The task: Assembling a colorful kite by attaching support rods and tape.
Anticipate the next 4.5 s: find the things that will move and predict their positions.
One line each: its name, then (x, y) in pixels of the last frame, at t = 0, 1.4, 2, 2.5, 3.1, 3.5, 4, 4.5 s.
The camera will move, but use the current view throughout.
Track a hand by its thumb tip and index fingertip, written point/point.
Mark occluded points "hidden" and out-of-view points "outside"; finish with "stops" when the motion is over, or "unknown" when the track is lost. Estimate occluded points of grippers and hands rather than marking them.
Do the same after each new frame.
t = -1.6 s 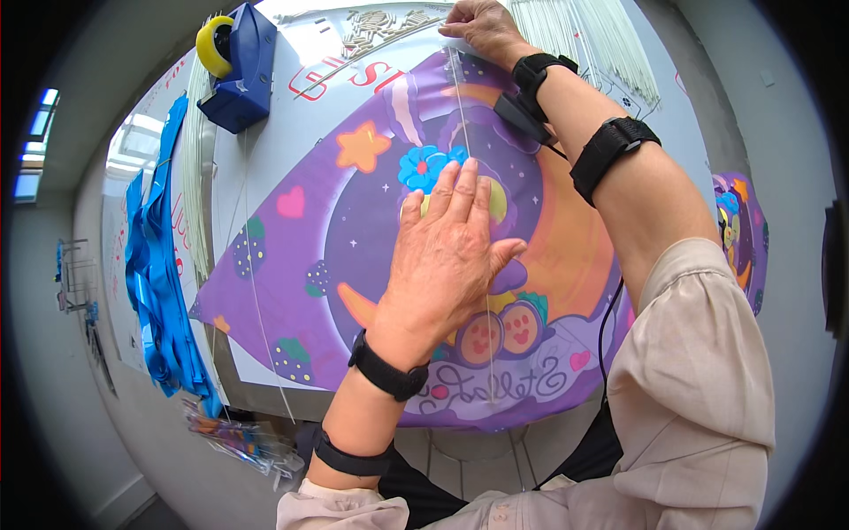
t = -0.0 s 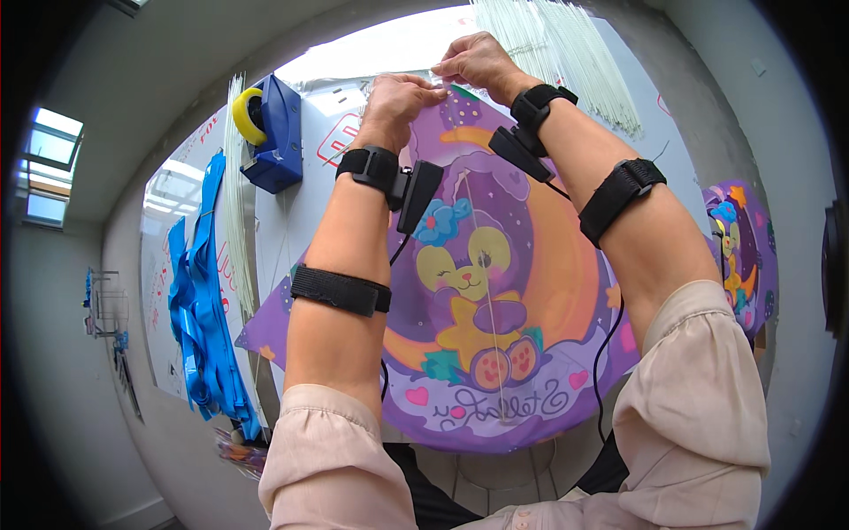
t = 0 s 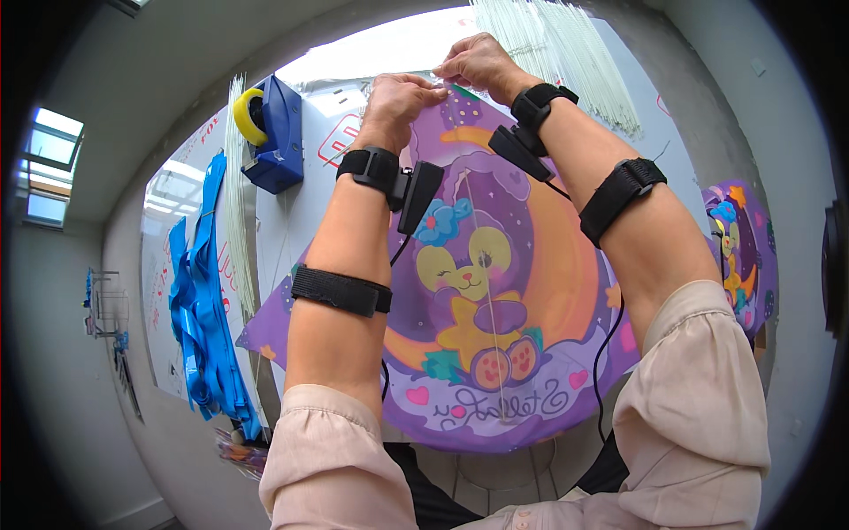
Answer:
purple cartoon kite: (478, 281) (478, 285) (479, 292) (488, 294) (487, 286) (495, 282) stops
left hand: (446, 92)/(442, 91) (443, 87)/(441, 88) (445, 93)/(447, 102) (457, 102)/(453, 105) (261, 146)/(261, 146) (265, 136)/(262, 136) (276, 162)/(271, 170) (281, 158)/(278, 168)
right hand: (428, 67)/(435, 67) (436, 76)/(441, 84) (443, 103)/(446, 103) (455, 117)/(457, 117) (464, 124)/(468, 126) (466, 121)/(470, 122) stops

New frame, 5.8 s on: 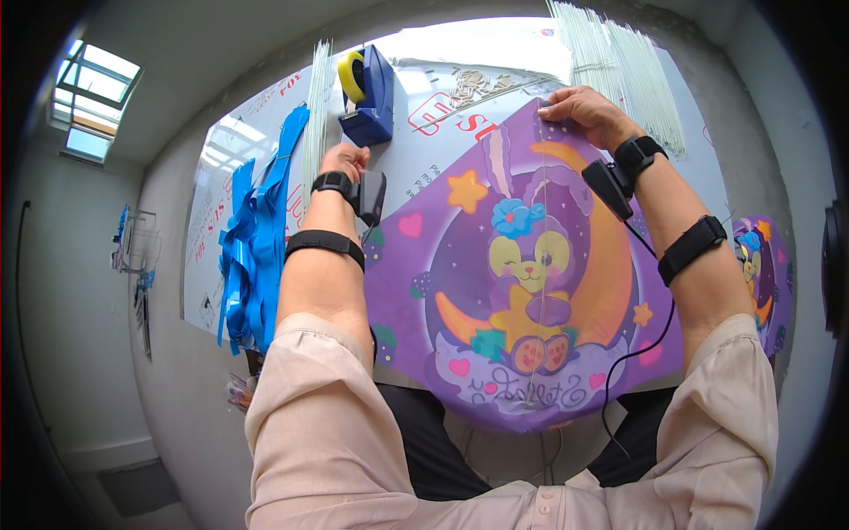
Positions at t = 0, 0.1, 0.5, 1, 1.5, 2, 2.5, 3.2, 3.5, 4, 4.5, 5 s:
purple cartoon kite: (537, 276) (556, 277) (557, 269) outside (608, 278) (609, 281) (587, 276) (575, 284) (574, 289) (573, 287) (576, 297) (570, 322)
piece of clear tape: (363, 148) (406, 140) (394, 118) (189, 397) (509, 389) (530, 384) (538, 379) (531, 383) (532, 383) (534, 374) (533, 393) (528, 410)
left hand: (382, 141)/(377, 147) (407, 144)/(404, 150) (389, 117)/(391, 117) (171, 401)/(179, 381) (503, 402)/(505, 400) (534, 373)/(530, 377) (536, 373)/(533, 380) (532, 372)/(528, 380) (531, 374)/(528, 380) (528, 371)/(524, 376) (532, 382)/(531, 390) (530, 401)/(524, 404)
right hand: (551, 115)/(556, 114) (571, 120)/(574, 118) (579, 51)/(579, 49) outside (564, 383)/(558, 373) (565, 357)/(547, 335) (556, 351)/(545, 333) (545, 358)/(544, 335) (542, 357)/(545, 335) (541, 359)/(544, 330) (551, 382)/(541, 368) (546, 395)/(540, 385)

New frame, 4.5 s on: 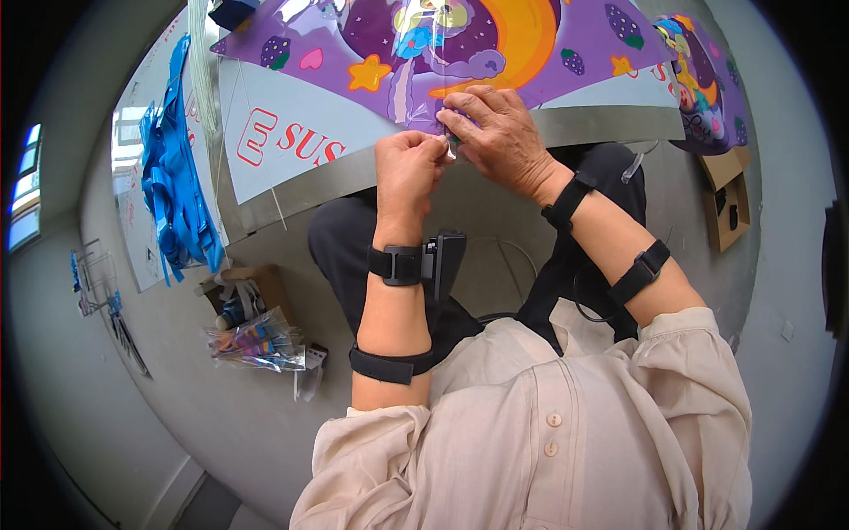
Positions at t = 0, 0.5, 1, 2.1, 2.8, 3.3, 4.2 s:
purple cartoon kite: (444, 29) (433, 31) (433, 30) outside outside hidden outside
piece of clear tape: (450, 150) (440, 149) (438, 134) (433, 74) hidden hidden hidden
left hand: (442, 136)/(445, 147) (435, 136)/(432, 145) (442, 138)/(434, 144) (451, 87)/(436, 76) outside unknown
right hand: (467, 133)/(443, 115) (456, 131)/(441, 117) (461, 119)/(444, 104) (458, 64)/(444, 49) outside unknown

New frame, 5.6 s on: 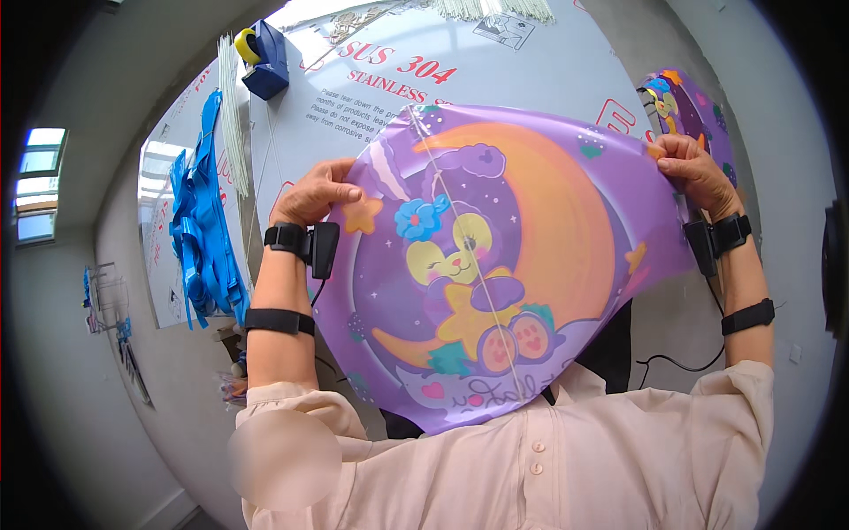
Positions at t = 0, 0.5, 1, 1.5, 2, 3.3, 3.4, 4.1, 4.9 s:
purple cartoon kite: (471, 265) (435, 185) (417, 154) (424, 162) (419, 158) (401, 195) (397, 217) stops
left hand: (363, 197)/(377, 172) (266, 167)/(266, 174) (268, 136)/(255, 143) (242, 190)/(240, 190) (236, 163)/(224, 146) unknown
right hand: (657, 163)/(657, 162) (623, 118)/(635, 120) (584, 76)/(599, 81) (652, 113)/(662, 117) (642, 94)/(650, 100) (652, 173)/(655, 169) (657, 179)/(661, 175) (531, 35)/(550, 43) (576, 29)/(579, 30)

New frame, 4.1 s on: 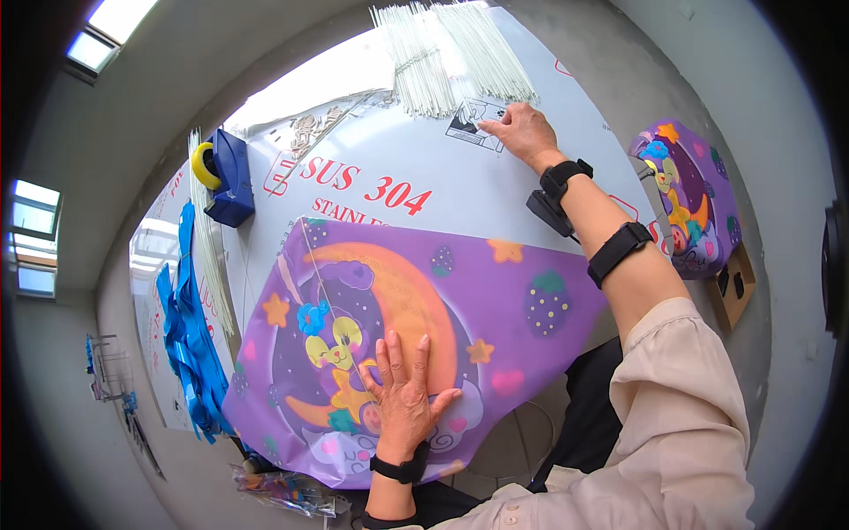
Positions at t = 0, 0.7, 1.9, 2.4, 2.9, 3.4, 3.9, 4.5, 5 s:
thin white support rod: hidden hidden (343, 372) (338, 313) (329, 322) (384, 453) (452, 492) (475, 485) (478, 492)
small white plastic connector: hidden hidden hidden hidden (313, 147) (447, 276) (571, 348) (591, 347) (596, 366)
left hand: (459, 393)/(424, 342) (458, 393)/(425, 342) (341, 378)/(344, 350) (353, 397)/(359, 386) (343, 412)/(349, 403) (364, 510)/(357, 499) (404, 529)/(403, 524) (419, 526)/(418, 520) (419, 526)/(422, 521)
right hand: (485, 126)/(507, 130) (535, 100)/(539, 99) (369, 180)/(376, 183) (323, 123)/(330, 117) (311, 145)/(308, 145) (479, 269)/(474, 266) (586, 355)/(571, 341) (606, 358)/(600, 335) (608, 375)/(611, 353)

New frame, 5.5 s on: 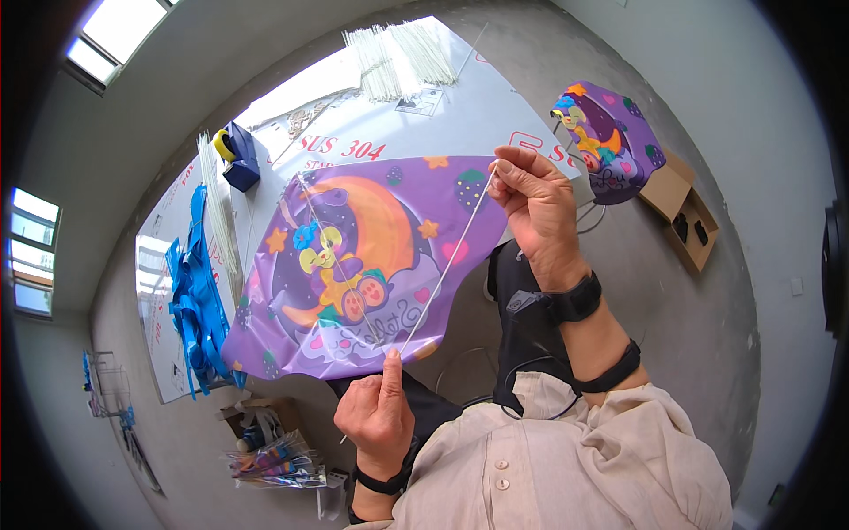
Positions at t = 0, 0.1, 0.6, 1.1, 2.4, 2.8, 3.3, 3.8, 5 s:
thin white support rod: (432, 294) (434, 294) (454, 294) (464, 298) (440, 252) (448, 236) (431, 183) (437, 169) (440, 167)
small white plastic connector: (494, 166) (496, 168) (522, 189) (528, 197) (431, 270) (506, 218) (444, 183) (447, 170) (447, 169)
left hand: (383, 380)/(393, 351) (389, 382)/(395, 353) (390, 378)/(399, 361) (413, 367)/(418, 363) (405, 310)/(404, 305) (407, 251)/(406, 248) (412, 182)/(413, 183) (409, 171)/(411, 172) (429, 195)/(409, 164)
right hand: (504, 160)/(503, 151) (508, 164)/(505, 151) (536, 178)/(525, 174) (537, 187)/(527, 189) (491, 399)/(510, 398) (514, 213)/(511, 193) (452, 181)/(451, 181) (458, 166)/(459, 166) (452, 164)/(454, 164)

